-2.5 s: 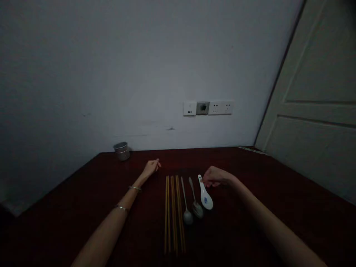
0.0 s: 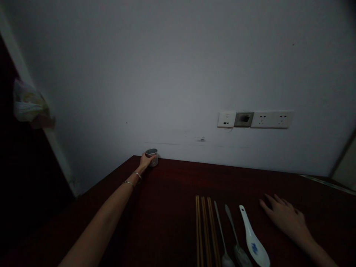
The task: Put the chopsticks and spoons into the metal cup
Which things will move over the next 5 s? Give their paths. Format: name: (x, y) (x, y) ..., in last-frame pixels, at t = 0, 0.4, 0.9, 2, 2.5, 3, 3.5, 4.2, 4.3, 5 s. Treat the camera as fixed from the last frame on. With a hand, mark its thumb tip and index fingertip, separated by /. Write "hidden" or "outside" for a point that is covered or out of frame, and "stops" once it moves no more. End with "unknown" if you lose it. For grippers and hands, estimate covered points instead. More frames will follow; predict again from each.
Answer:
metal cup: (152, 157) (162, 154) (212, 169) (228, 183) (229, 184) (232, 185) (235, 193) stops
pair of wooden chopsticks: (199, 234) (199, 234) (199, 234) (199, 234) (199, 234) (199, 234) (199, 234) (199, 234) (200, 244) (201, 244)
left hand: (156, 156)/(150, 153) (165, 153)/(159, 149) (212, 169)/(206, 160) (224, 183)/(216, 170) (223, 183)/(216, 169) (224, 184)/(214, 166) (222, 186)/(215, 166) (201, 196)/(198, 198) (199, 202)/(196, 204) (202, 207)/(195, 210)

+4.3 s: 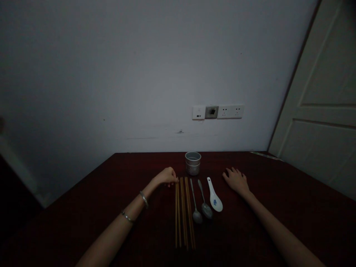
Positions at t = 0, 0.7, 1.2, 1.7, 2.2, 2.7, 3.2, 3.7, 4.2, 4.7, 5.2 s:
pair of wooden chopsticks: (177, 211) (178, 211) (177, 210) (182, 180) (191, 174) (192, 175) (197, 171) stops
left hand: (177, 181)/(175, 184) (179, 186)/(174, 189) (179, 183)/(175, 186) (182, 157)/(179, 163) (193, 152)/(190, 158) (194, 153)/(190, 158) (200, 151)/(199, 149) (200, 151)/(201, 150) (201, 153)/(203, 151) (201, 154)/(203, 151) (201, 155)/(203, 154)
right hand: (224, 173)/(227, 170) (224, 173)/(227, 170) (224, 174)/(227, 170) (218, 161)/(215, 159) (193, 167)/(189, 167) (190, 169)/(188, 169) (196, 169)/(190, 168) (199, 169)/(193, 165) (200, 147)/(196, 140) (199, 148)/(195, 141) (200, 149)/(194, 144)

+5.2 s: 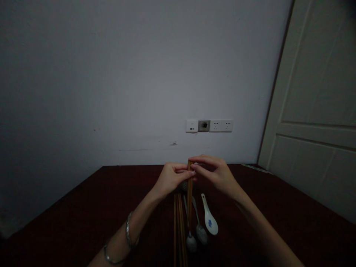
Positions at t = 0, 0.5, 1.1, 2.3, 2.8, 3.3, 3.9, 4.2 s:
pair of wooden chopsticks: (190, 192) (189, 193) (189, 193) (187, 190) (183, 188) (187, 191) stops
left hand: (195, 173)/(197, 172) (196, 173)/(198, 172) (196, 174)/(198, 173) (192, 169)/(193, 167) (187, 165)/(188, 164) (194, 171)/(196, 167) (193, 173)/(197, 172) (195, 174)/(198, 173)
right hand: (194, 167)/(188, 161) (197, 166)/(189, 161) (198, 165)/(189, 162) (198, 169)/(193, 167) (186, 181)/(180, 176) (201, 168)/(190, 158) (198, 168)/(189, 163) (193, 168)/(190, 166)

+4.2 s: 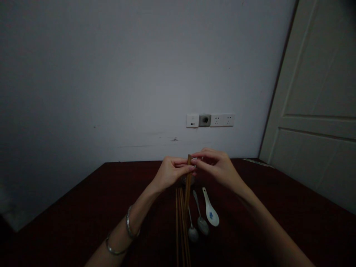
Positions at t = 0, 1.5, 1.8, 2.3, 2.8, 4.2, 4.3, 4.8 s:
pair of wooden chopsticks: (188, 185) (190, 188) (191, 188) (191, 187) (182, 182) (178, 188) (178, 186) (188, 143)
left hand: (195, 168)/(198, 167) (197, 169)/(200, 170) (198, 170)/(201, 171) (196, 169)/(199, 167) (184, 158)/(185, 157) (181, 157)/(181, 159) (179, 155)/(180, 158) (163, 160)/(165, 164)
right hand: (193, 162)/(190, 161) (195, 161)/(189, 157) (195, 161)/(190, 158) (198, 157)/(192, 149) (189, 183)/(180, 176) (175, 178)/(175, 179) (175, 176)/(175, 177) (186, 140)/(187, 141)

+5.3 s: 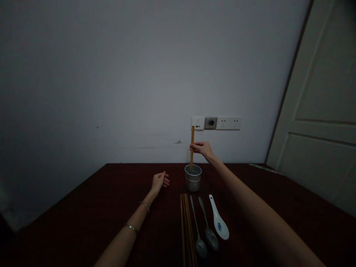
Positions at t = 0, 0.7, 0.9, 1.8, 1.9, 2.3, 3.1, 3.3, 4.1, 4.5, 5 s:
pair of wooden chopsticks: (192, 149) (190, 158) (190, 159) (190, 160) (190, 160) (190, 160) (193, 160) stops
right hand: (190, 145)/(191, 146) (189, 157)/(189, 158) (188, 159)/(189, 159) (188, 161)/(188, 162) (189, 161)/(188, 162) (189, 161)/(189, 162) (190, 161)/(189, 161) (190, 161)/(189, 160) (190, 161)/(190, 158) (204, 162)/(203, 160) (220, 188)/(217, 183)

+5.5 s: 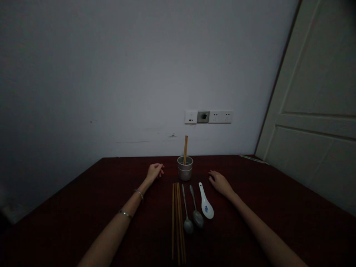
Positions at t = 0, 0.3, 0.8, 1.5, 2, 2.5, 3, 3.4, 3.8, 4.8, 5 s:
pair of wooden chopsticks: (175, 220) (175, 220) (175, 219) (175, 219) (175, 220) (174, 221) (171, 209) (178, 182) (187, 175) (189, 181) (188, 183)
left hand: (163, 165)/(164, 169) (170, 177)/(167, 182) (175, 189)/(170, 193) (176, 192)/(171, 193) (177, 192)/(171, 194) (177, 192)/(173, 193) (174, 178)/(170, 183) (177, 157)/(175, 162) (187, 154)/(184, 158) (191, 155)/(190, 152) (192, 156)/(192, 156)
right hand: (210, 178)/(208, 173) (210, 178)/(207, 174) (210, 178)/(208, 174) (210, 178)/(208, 173) (210, 178)/(208, 174) (210, 178)/(208, 174) (211, 176)/(209, 171) (202, 159)/(197, 157) (184, 173)/(180, 173) (186, 177)/(181, 176) (186, 180)/(180, 178)

